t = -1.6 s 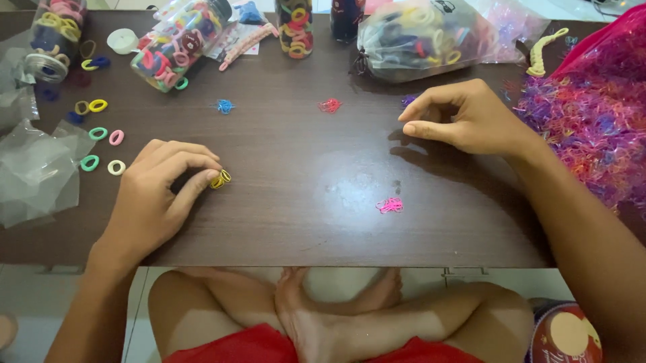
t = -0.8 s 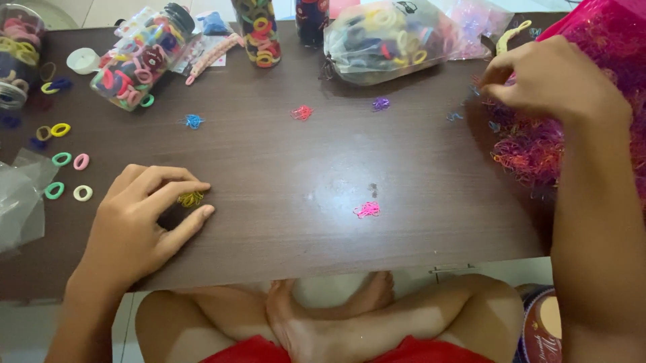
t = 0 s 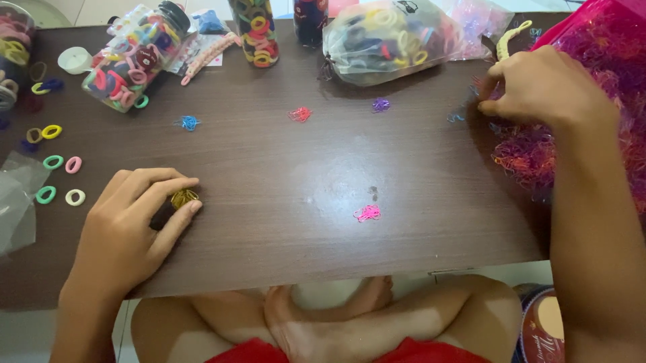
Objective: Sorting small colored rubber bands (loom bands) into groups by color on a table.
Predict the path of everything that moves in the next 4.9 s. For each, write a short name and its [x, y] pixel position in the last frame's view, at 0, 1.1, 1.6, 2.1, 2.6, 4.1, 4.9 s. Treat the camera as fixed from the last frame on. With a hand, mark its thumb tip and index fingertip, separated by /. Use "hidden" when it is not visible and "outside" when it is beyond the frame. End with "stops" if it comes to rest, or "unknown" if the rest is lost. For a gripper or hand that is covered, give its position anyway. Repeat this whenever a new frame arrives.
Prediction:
pink rubber band: [481, 103] [384, 192] [371, 203] [371, 203] [371, 203] hidden hidden
blue rubber band: [455, 118] [455, 118] [455, 118] [455, 118] [451, 115] [368, 138] [190, 112]
left hand: [194, 207]/[193, 184] [195, 209]/[192, 186] [196, 209]/[192, 185] [190, 193]/[187, 170] [352, 169]/[348, 154] [358, 136]/[353, 134] [170, 92]/[159, 82]
right hand: [495, 109]/[495, 96] [391, 189]/[386, 191] [377, 161]/[369, 161] [521, 55]/[504, 43] [464, 120]/[454, 108] [380, 144]/[374, 135] [412, 100]/[407, 92]

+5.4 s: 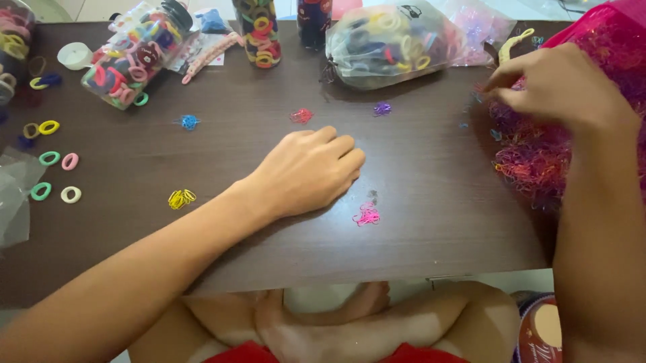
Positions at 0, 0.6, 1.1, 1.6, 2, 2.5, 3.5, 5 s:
red rubber band: [478, 93] [447, 103] [378, 157] [312, 112] hidden hidden hidden hidden
left hand: [354, 166]/[346, 163] [357, 171]/[350, 170] [372, 152]/[366, 134] [305, 101]/[309, 95] [293, 97]/[292, 106] [299, 103]/[298, 108] [301, 109]/[308, 95] [315, 114]/[311, 94]
right hand: [510, 97]/[490, 85] [458, 110]/[450, 95] [391, 160]/[382, 157] [407, 127]/[407, 112] [450, 78]/[454, 65] [529, 73]/[511, 63] [491, 77]/[508, 81] [435, 114]/[434, 104]

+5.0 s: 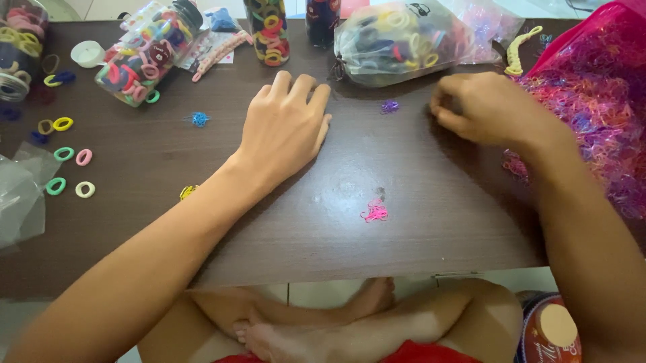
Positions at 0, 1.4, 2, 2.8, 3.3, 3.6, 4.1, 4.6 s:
yellow rubber band: hidden hidden hidden hidden [491, 79] [459, 66] [383, 121] [365, 122]
left hand: [323, 111]/[319, 91] [384, 328]/[374, 322] [388, 321]/[376, 316] [387, 322]/[376, 318] [389, 322]/[377, 319] [434, 313]/[433, 318] [375, 124]/[380, 107] [351, 114]/[353, 106]
right hand: [441, 113]/[440, 103] [530, 94]/[519, 86] [501, 87]/[508, 81] [503, 87]/[505, 82] [499, 82]/[492, 74] [472, 65]/[478, 33] [383, 124]/[397, 106] [380, 127]/[390, 101]

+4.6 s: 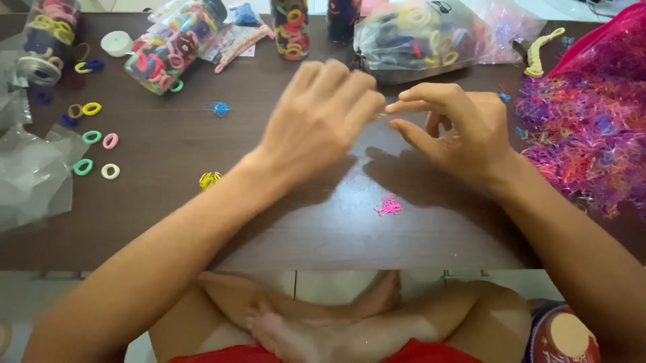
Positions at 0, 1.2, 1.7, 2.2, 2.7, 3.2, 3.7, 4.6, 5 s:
yellow rubber band: [384, 114] [222, 172] stops
pink rubber band: hidden hidden hidden hidden hidden hidden hidden [512, 92] [397, 192]
left hand: [371, 105]/[373, 97] [199, 161]/[194, 144] unknown
right hand: [398, 120]/[410, 93] [445, 76]/[445, 51] [503, 64]/[502, 46] [515, 62]/[509, 47] [545, 98]/[533, 80] [554, 100]/[545, 92] [525, 107]/[529, 88] [526, 92]/[522, 82] [407, 186]/[399, 188]

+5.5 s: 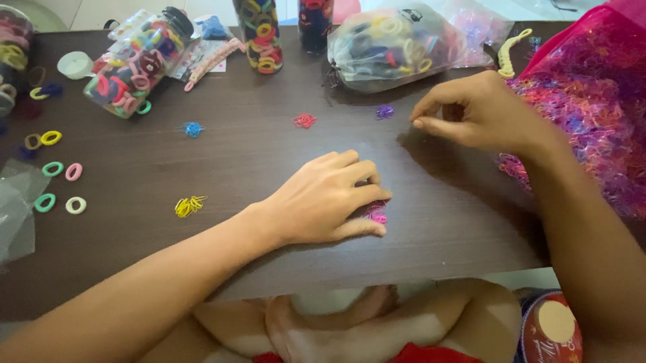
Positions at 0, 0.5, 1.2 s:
right hand: [423, 128]/[416, 122] [499, 68]/[498, 57] [487, 121]/[476, 113]

